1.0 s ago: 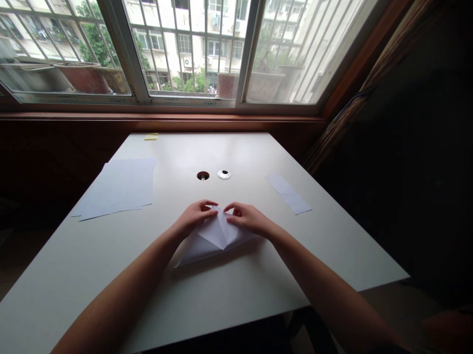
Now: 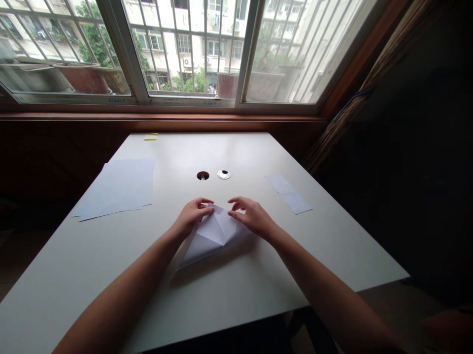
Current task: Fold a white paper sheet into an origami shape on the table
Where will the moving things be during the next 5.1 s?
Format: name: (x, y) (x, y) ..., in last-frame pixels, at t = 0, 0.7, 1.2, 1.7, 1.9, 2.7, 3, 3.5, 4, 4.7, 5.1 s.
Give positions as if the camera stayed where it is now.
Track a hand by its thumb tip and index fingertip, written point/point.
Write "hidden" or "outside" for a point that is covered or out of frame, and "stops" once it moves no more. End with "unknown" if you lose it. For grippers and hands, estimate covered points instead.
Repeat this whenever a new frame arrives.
white creased origami paper: (217, 234) (218, 212) (217, 211) (221, 211) (226, 212) (227, 212) (227, 208) (225, 204) (224, 202) (222, 200) (220, 197)
left hand: (216, 208)/(215, 204) (204, 198)/(200, 196) (203, 198)/(198, 196) (205, 199)/(202, 198) (210, 202)/(207, 201) (213, 205)/(207, 209) (212, 204)/(206, 208) (209, 202)/(204, 206) (207, 200)/(203, 203) (206, 198)/(202, 202) (203, 197)/(199, 201)
right hand: (231, 213)/(228, 204) (228, 210)/(226, 203) (229, 210)/(230, 204) (231, 210)/(234, 201) (235, 210)/(237, 200) (242, 208)/(243, 198) (237, 207)/(234, 211) (239, 207)/(236, 211) (238, 209)/(236, 213) (238, 211)/(237, 216) (236, 215)/(236, 220)

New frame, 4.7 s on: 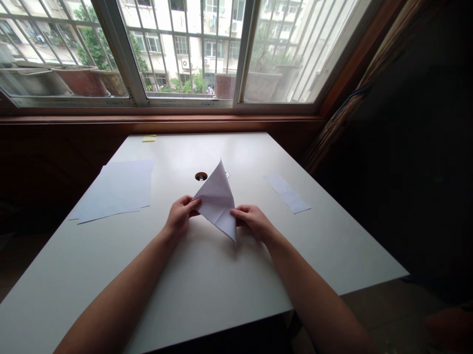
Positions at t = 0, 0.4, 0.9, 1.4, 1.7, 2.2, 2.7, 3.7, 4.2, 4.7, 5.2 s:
white creased origami paper: (217, 201) (215, 198) (210, 194) (208, 193) (205, 191) (214, 198) (224, 215) (227, 218) (229, 225) (230, 230) (227, 241)
left hand: (201, 199)/(197, 203) (197, 198)/(195, 202) (194, 196)/(190, 200) (192, 195)/(190, 198) (190, 194)/(186, 194) (197, 197)/(195, 196) (207, 207)/(206, 195) (211, 211)/(211, 210) (212, 218)/(213, 217) (213, 222)/(213, 221) (211, 227)/(212, 227)
right hand: (232, 211)/(232, 216) (231, 215)/(231, 220) (231, 218)/(232, 222) (232, 221)/(234, 225) (233, 224)/(234, 226) (231, 220)/(229, 220) (234, 210)/(236, 193) (236, 207)/(236, 193) (234, 211)/(231, 205) (242, 203)/(239, 193) (248, 197)/(248, 196)

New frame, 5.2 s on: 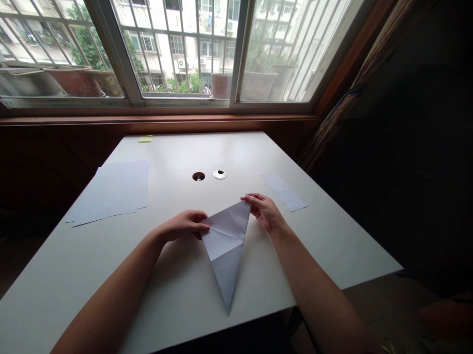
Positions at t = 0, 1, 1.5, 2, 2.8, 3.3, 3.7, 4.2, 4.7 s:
white creased origami paper: (226, 242) (218, 228) (214, 230) (214, 230) (213, 228) (212, 227) stops
left hand: (210, 228)/(210, 228) (203, 212)/(204, 198) (199, 211)/(201, 196) (203, 216)/(208, 218) (212, 264)/(230, 243) (217, 257)/(231, 239) (214, 259)/(229, 238) (213, 259)/(227, 239) (213, 254)/(225, 233)
right hand: (247, 197)/(247, 196) (238, 208)/(243, 205) (216, 237)/(212, 229) (217, 236)/(210, 227) (238, 231)/(226, 226) (243, 241)/(227, 233) (242, 242)/(227, 231) (242, 233)/(229, 220) (244, 222)/(233, 210)

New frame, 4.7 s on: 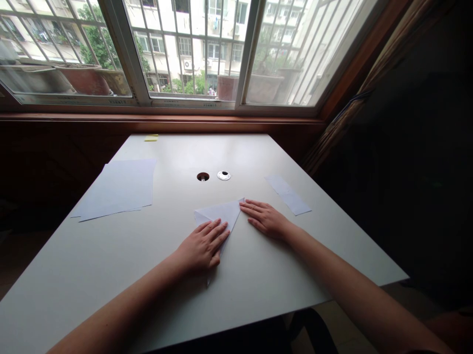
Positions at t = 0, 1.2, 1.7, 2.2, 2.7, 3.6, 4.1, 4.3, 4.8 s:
left hand: (220, 252)/(231, 232) (220, 256)/(232, 236) (219, 267)/(233, 256) (211, 249)/(225, 239) (209, 250)/(222, 243) (199, 259)/(213, 250) (213, 244)/(221, 231) stops
right hand: (250, 222)/(239, 209) (252, 214)/(242, 205) (253, 211)/(243, 203) (250, 213)/(243, 204) (236, 225)/(225, 220) (231, 236)/(221, 224) (231, 240)/(223, 228) (233, 236)/(225, 226) (248, 218)/(241, 211)

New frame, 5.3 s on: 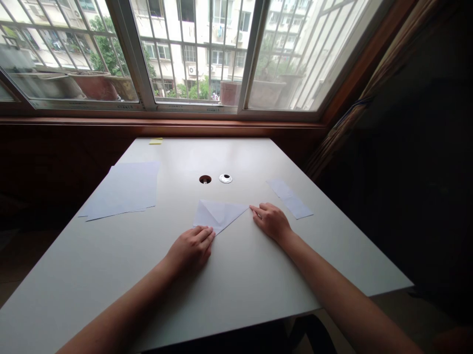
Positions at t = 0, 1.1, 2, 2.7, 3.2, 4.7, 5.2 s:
white creased origami paper: (214, 219) (209, 221) (207, 213) (204, 220) (211, 216) (215, 217) (212, 208)
left hand: (208, 245)/(218, 235) (190, 222)/(188, 222) (194, 224)/(199, 216) (208, 239)/(220, 226) (210, 241)/(222, 229) (195, 236)/(203, 218) (179, 212)/(179, 206)
right hand: (256, 212)/(250, 207) (233, 227)/(227, 213) (224, 231)/(217, 218) (223, 237)/(218, 223) (234, 221)/(239, 197) (248, 211)/(241, 207) (246, 213)/(243, 212)

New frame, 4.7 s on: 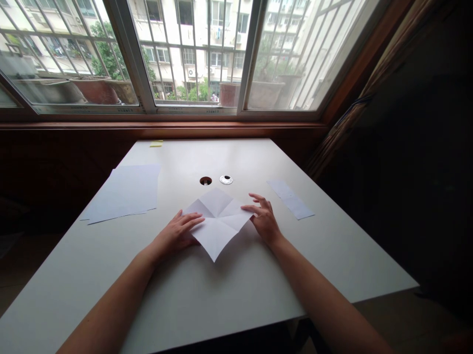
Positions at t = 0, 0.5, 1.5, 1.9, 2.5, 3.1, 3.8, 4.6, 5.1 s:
white creased origami paper: (216, 219) (212, 211) (215, 205) (218, 211) (217, 218) (211, 222) (211, 226) stops
left hand: (196, 239)/(204, 220) (180, 215)/(180, 209) (174, 207)/(167, 196) (186, 214)/(185, 204) (187, 216)/(186, 210) (197, 233)/(199, 214) (202, 239)/(204, 215) stops
right hand: (249, 213)/(242, 209) (246, 215)/(244, 214) (250, 209)/(249, 211) (248, 212)/(251, 199) (247, 216)/(247, 201) (239, 224)/(237, 209) (224, 245)/(222, 215) (218, 248)/(219, 215) (215, 249)/(214, 216)

